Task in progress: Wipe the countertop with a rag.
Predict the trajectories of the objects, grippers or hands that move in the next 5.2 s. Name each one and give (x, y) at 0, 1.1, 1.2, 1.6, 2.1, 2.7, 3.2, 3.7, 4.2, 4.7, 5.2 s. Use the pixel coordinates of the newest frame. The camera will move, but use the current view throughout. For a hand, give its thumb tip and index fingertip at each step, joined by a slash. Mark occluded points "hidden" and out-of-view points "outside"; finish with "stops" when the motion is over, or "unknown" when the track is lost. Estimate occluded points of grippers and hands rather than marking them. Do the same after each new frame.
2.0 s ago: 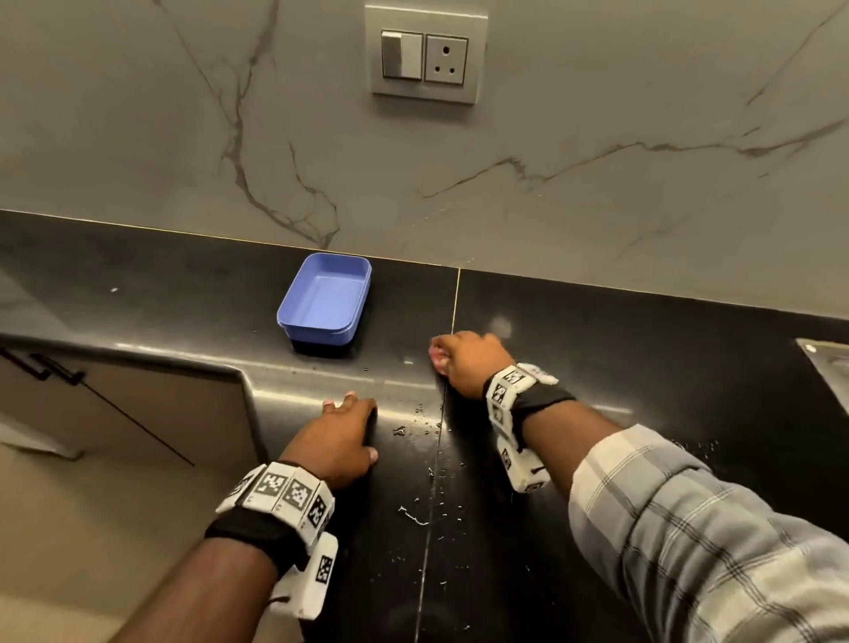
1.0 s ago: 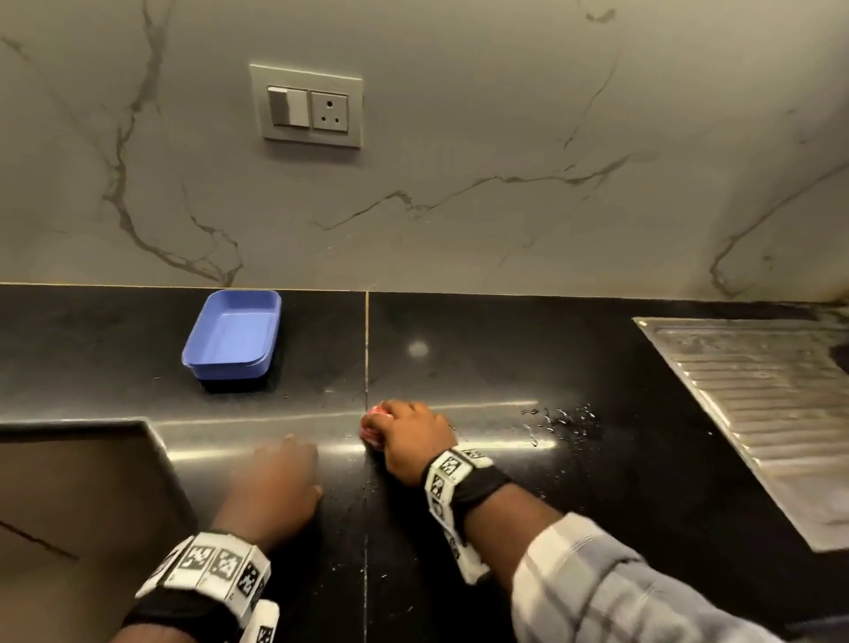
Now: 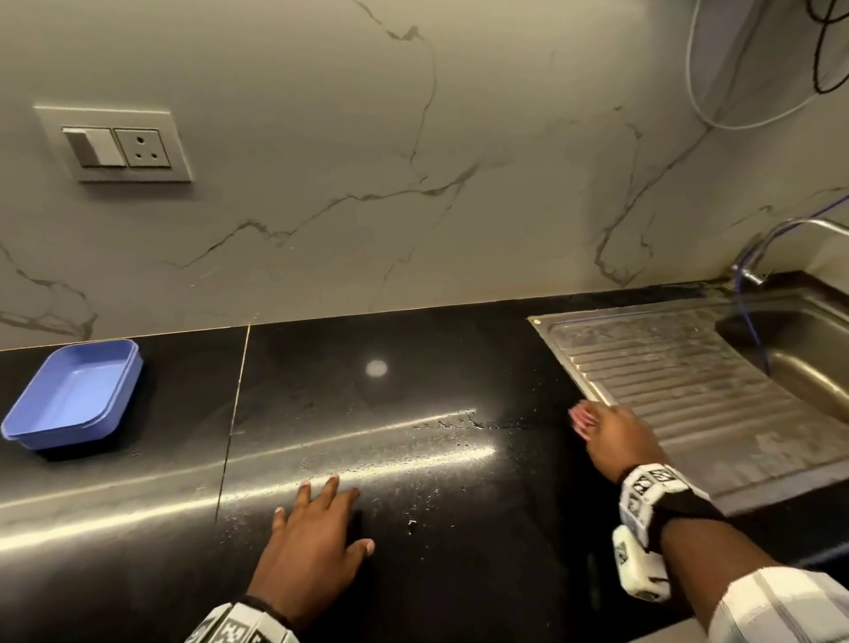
red and white checked rag: (582, 420) (548, 396) (498, 406) (469, 417) (530, 368) (577, 350) (540, 355) (420, 347) (509, 355) (593, 401) (352, 551)
left hand: (375, 536)/(358, 476) (413, 474)/(399, 457) (418, 474)/(404, 448) (425, 482)/(412, 468) (421, 442)/(406, 413) (432, 447)/(413, 418) (432, 445)/(412, 414) (427, 449)/(408, 415) (429, 447)/(410, 412) (390, 480)/(383, 449) (322, 598)/(313, 551)
right hand: (593, 436)/(579, 413) (567, 415)/(546, 385) (517, 421)/(492, 399) (486, 430)/(462, 414) (544, 388)/(520, 376) (586, 359)/(575, 348) (556, 370)/(533, 353) (433, 353)/(414, 345) (524, 368)/(503, 356) (604, 405)/(593, 390) (366, 612)/(344, 586)

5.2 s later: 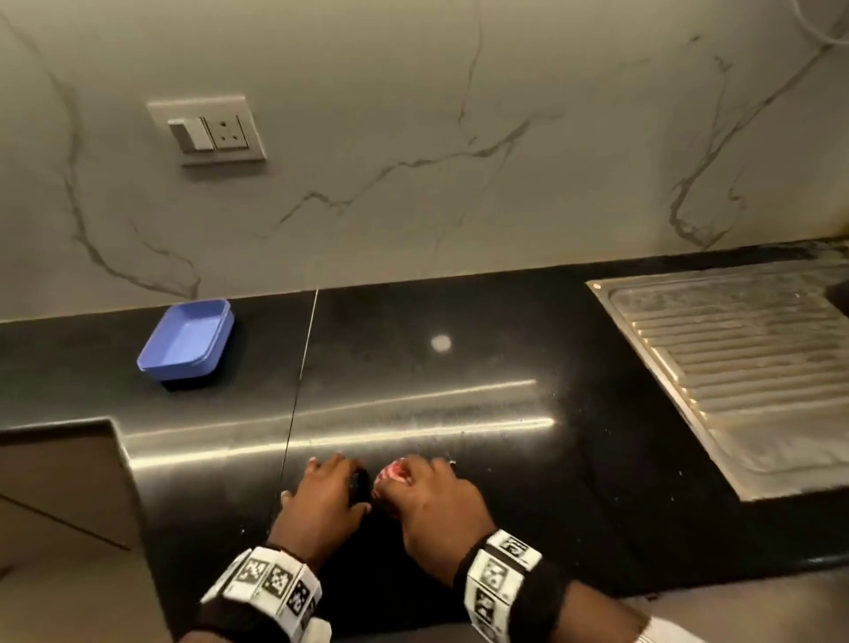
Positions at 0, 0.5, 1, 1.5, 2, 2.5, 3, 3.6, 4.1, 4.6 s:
red and white checked rag: (393, 476) (670, 437) (230, 532) (426, 458) (276, 590) (657, 508) (410, 480) (634, 479) (732, 457) (718, 443)
left hand: (368, 513)/(363, 476) (306, 544)/(303, 497) (167, 579)/(193, 513) (216, 595)/(220, 543) (251, 568)/(259, 535) (366, 589)/(361, 528) (407, 553)/(368, 476) (523, 566)/(489, 488) (519, 552)/(487, 484) (471, 550)/(442, 490)
right hand: (402, 526)/(386, 505) (667, 438)/(658, 433) (235, 571)/(216, 548) (436, 478)/(424, 459) outside/(263, 613) (672, 534)/(653, 496) (422, 507)/(407, 481) (658, 516)/(624, 483) (750, 481)/(721, 446) (736, 465)/(707, 430)

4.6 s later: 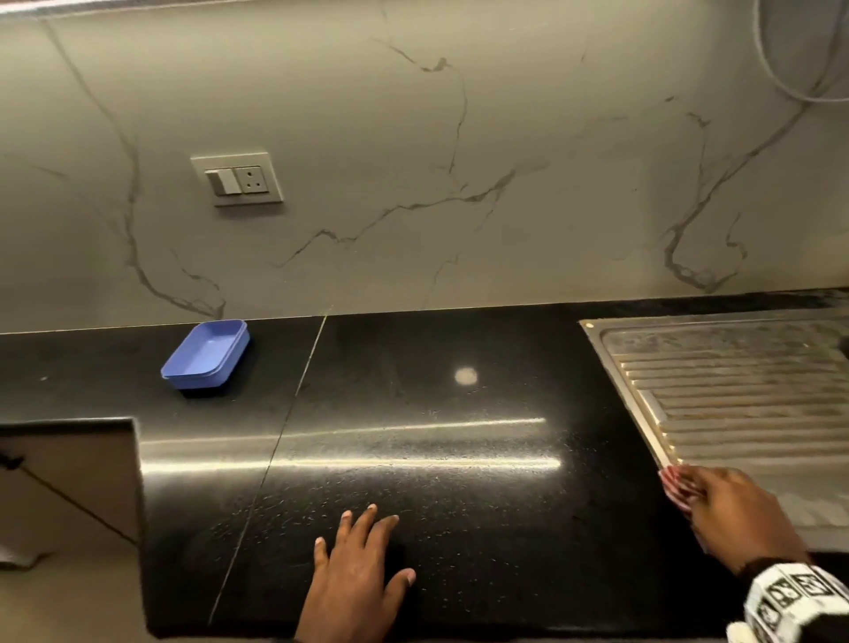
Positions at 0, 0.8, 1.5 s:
red and white checked rag: (678, 487) (268, 458) (181, 332)
left hand: (413, 566)/(397, 506) (247, 434)/(250, 429) (165, 421)/(161, 403)
right hand: (695, 511)/(667, 472) (263, 426)/(268, 421) (181, 331)/(182, 315)

